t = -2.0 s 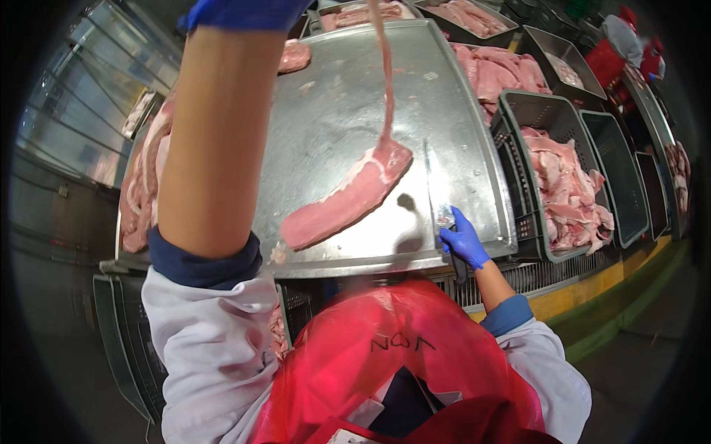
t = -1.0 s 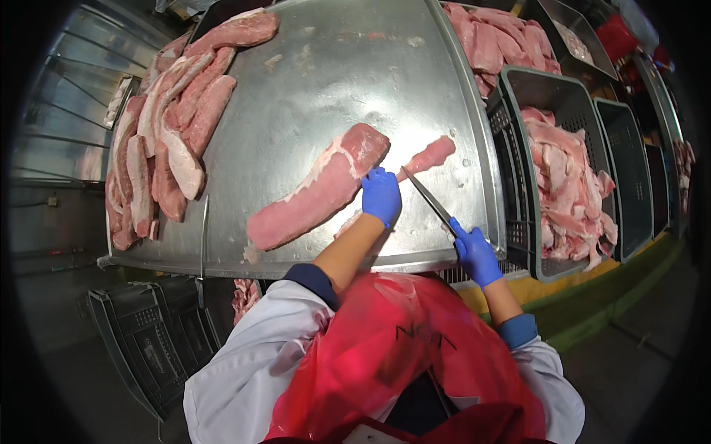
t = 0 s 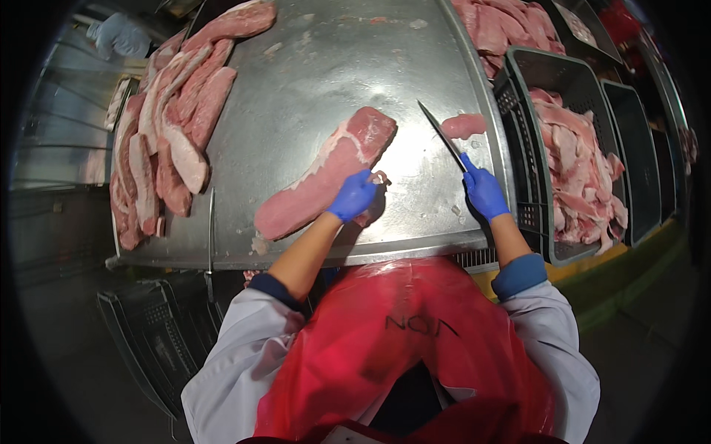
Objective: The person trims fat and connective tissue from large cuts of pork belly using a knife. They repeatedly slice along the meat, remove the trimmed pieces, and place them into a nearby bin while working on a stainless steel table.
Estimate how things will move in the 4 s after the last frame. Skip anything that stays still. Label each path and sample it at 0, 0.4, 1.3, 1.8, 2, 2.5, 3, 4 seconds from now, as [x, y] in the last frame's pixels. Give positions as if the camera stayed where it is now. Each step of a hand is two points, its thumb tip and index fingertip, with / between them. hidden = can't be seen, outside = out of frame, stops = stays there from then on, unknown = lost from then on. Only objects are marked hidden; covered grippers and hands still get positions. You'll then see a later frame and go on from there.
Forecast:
large black-handled knife: [451, 150] [473, 199] [483, 166] [391, 112] [396, 114] [394, 119] [375, 153] [369, 206]
long thin meat strip: [371, 198] [567, 21] hidden hidden hidden hidden hidden hidden
small lean meat piece: [463, 125] [463, 125] [291, 232] hidden hidden hidden hidden hidden
pale fat strip: hidden hidden hidden [318, 154] [318, 154] [345, 150] [346, 127] [309, 144]
left hand: [377, 180]/[383, 183] [580, 45]/[573, 37] [311, 230]/[308, 220] [250, 263]/[234, 252] [314, 164]/[303, 144] [360, 132]/[361, 131] [355, 128]/[357, 133] [299, 111]/[303, 111]
right hand: [466, 176]/[463, 156] [478, 227]/[475, 206] [481, 200]/[479, 197] [390, 122]/[392, 128] [393, 123]/[397, 133] [390, 137]/[393, 133] [383, 161]/[378, 132] [393, 226]/[378, 193]

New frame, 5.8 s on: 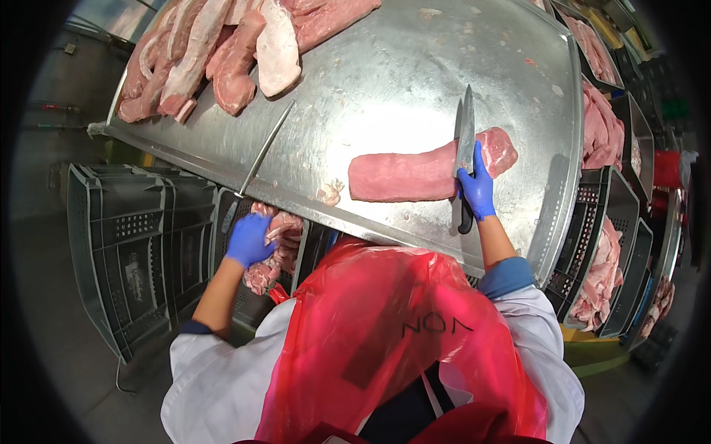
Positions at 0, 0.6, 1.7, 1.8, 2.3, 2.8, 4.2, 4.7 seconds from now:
large black-handled knife: [465, 155] [510, 146] [498, 261] [507, 258] [529, 263] [527, 238] [500, 192] [502, 193]
lean pork loin with dark end: [431, 173] [457, 181] [480, 152] [480, 152] [480, 152] [470, 152] hidden hidden
cut half of lean pork loin: hidden hidden [431, 165] [482, 165] [646, 131] hidden hidden hidden
long fat-covered pork loin: [278, 44] [278, 44] [278, 44] [278, 44] [278, 44] [278, 44] [279, 30] [279, 34]
left hand: [273, 243]/[267, 220] [426, 201]/[430, 194] [427, 152]/[434, 147] [479, 153]/[485, 145] [614, 119]/[601, 104] [483, 161]/[473, 132] [304, 53]/[259, 49] [280, 39]/[273, 37]
right hand: [461, 172]/[477, 144] [502, 156]/[520, 139] [486, 291]/[509, 267] [493, 289]/[516, 267] [519, 291]/[531, 271] [523, 272]/[534, 248] [496, 213]/[507, 188] [497, 210]/[514, 190]

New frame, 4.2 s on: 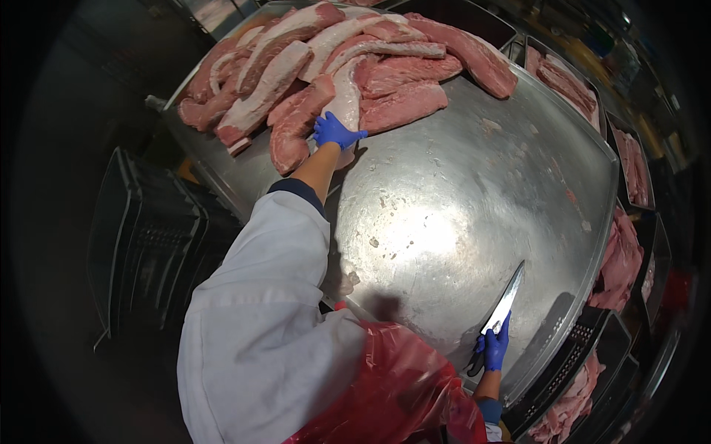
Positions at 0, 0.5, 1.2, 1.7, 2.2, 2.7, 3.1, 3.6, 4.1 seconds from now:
large black-handled knife: [499, 314] [500, 316] [502, 319] [498, 311] [498, 309] [478, 326] [471, 306] [471, 320] [384, 298]
honing steel: [299, 225] [299, 225] [299, 225] [306, 215] [403, 256] [471, 314] [465, 333] [464, 339] [427, 355]
long fat-covered pork loin: [344, 105] [343, 110] [372, 112] stops
left hand: [361, 136]/[322, 115] [343, 114]/[338, 106] [355, 147]/[355, 144] [291, 214]/[277, 207] [375, 261]/[369, 251] [424, 325]/[420, 316] [421, 341]/[411, 331] [423, 342]/[414, 332] [411, 345]/[400, 357]
right hand: [488, 332]/[507, 312] [489, 331]/[512, 316] [487, 334]/[509, 320] [484, 325]/[500, 312] [484, 322]/[494, 311] [470, 354]/[491, 329] [469, 332]/[485, 306] [474, 340]/[486, 313] [437, 330]/[432, 306]

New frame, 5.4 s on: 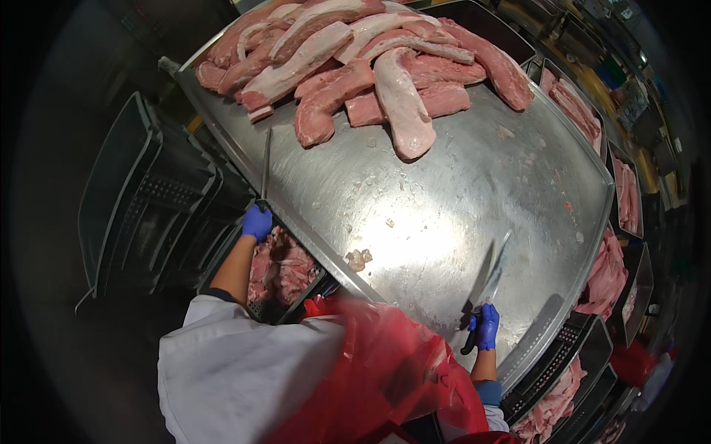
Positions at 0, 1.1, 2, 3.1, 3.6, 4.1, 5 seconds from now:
large black-handled knife: [489, 289] [491, 297] [508, 353] [516, 341] [535, 257] [526, 244] [519, 247]
honing steel: [265, 183] hidden [295, 156] stops
long fat-covered pork loin: [402, 102] [387, 111] [496, 248] [457, 215] [471, 228] [468, 232] [457, 248]
left hand: [267, 212]/[263, 216] [381, 74]/[384, 81] [493, 260]/[512, 236] [504, 204]/[505, 187] [520, 220]/[524, 193] [519, 223]/[532, 211] [498, 250]/[516, 237]
right hand: [482, 303]/[476, 310] [485, 310]/[477, 313] [499, 359]/[492, 361] [501, 354]/[500, 350] [532, 262]/[546, 255] [524, 247]/[539, 235] [517, 250]/[530, 234]

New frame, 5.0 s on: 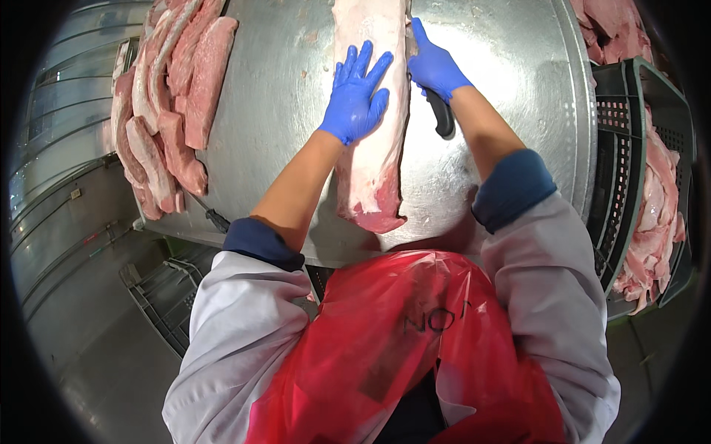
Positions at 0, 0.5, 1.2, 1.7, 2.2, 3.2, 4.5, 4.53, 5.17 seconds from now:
large black-handled knife: [417, 55] [420, 136] [405, 151] [454, 258] [527, 250] [401, 34] [394, 170] [384, 167] [361, 240]
long fat-covered pork loin: [372, 111] [372, 111] [372, 111] [370, 97] [361, 132] [370, 134] [356, 161] stops
ragged fatty meat strip: hidden hidden hidden hidden hidden [336, 32] [283, 200] [280, 202] [301, 233]
left hand: [386, 93]/[389, 56] [391, 100]/[396, 64] [378, 130]/[372, 89] [390, 100]/[345, 58] [329, 130]/[336, 107] [345, 48]/[342, 47] [272, 193]/[251, 160] [295, 203]/[284, 169] [292, 227]/[291, 218]
right hand: [414, 64]/[417, 27] [424, 144]/[428, 102] [405, 160]/[413, 114] [461, 294]/[471, 258] [523, 284]/[544, 244] [405, 49]/[405, 5] [420, 198]/[390, 147] [403, 194]/[377, 143] [368, 248]/[341, 218]

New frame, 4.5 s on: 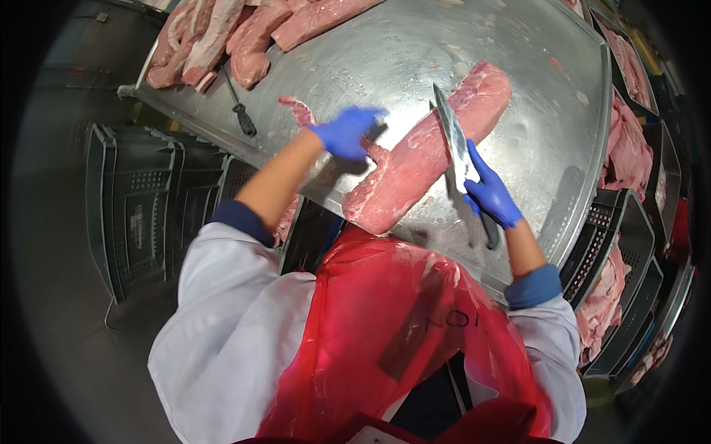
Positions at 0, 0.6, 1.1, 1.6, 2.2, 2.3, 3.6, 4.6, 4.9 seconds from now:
large black-handled knife: [462, 161] [397, 208] [373, 228] [457, 194] [522, 208] [524, 211] [536, 243] [526, 202] [514, 213]
long fat-covered pork loin: [428, 150] [428, 150] [428, 150] [428, 150] [418, 123] [420, 126] [497, 156] [524, 173] [524, 173]
ragged fatty meat strip: [344, 135] [363, 169] [282, 188] [246, 210] hidden hidden hidden hidden hidden
left hand: [358, 146]/[370, 113] [363, 158]/[364, 151] [267, 182]/[266, 165] [227, 220]/[220, 207] [384, 143]/[396, 144] [388, 150]/[402, 153] [520, 199]/[521, 196] [532, 183]/[530, 179] [539, 171]/[535, 168]
right hand: [466, 187]/[466, 143] [401, 217]/[390, 181] [383, 244]/[369, 206] [454, 223]/[469, 184] [512, 224]/[534, 199] [515, 227]/[537, 203] [529, 250]/[554, 236] [515, 216]/[535, 193] [506, 227]/[523, 200]

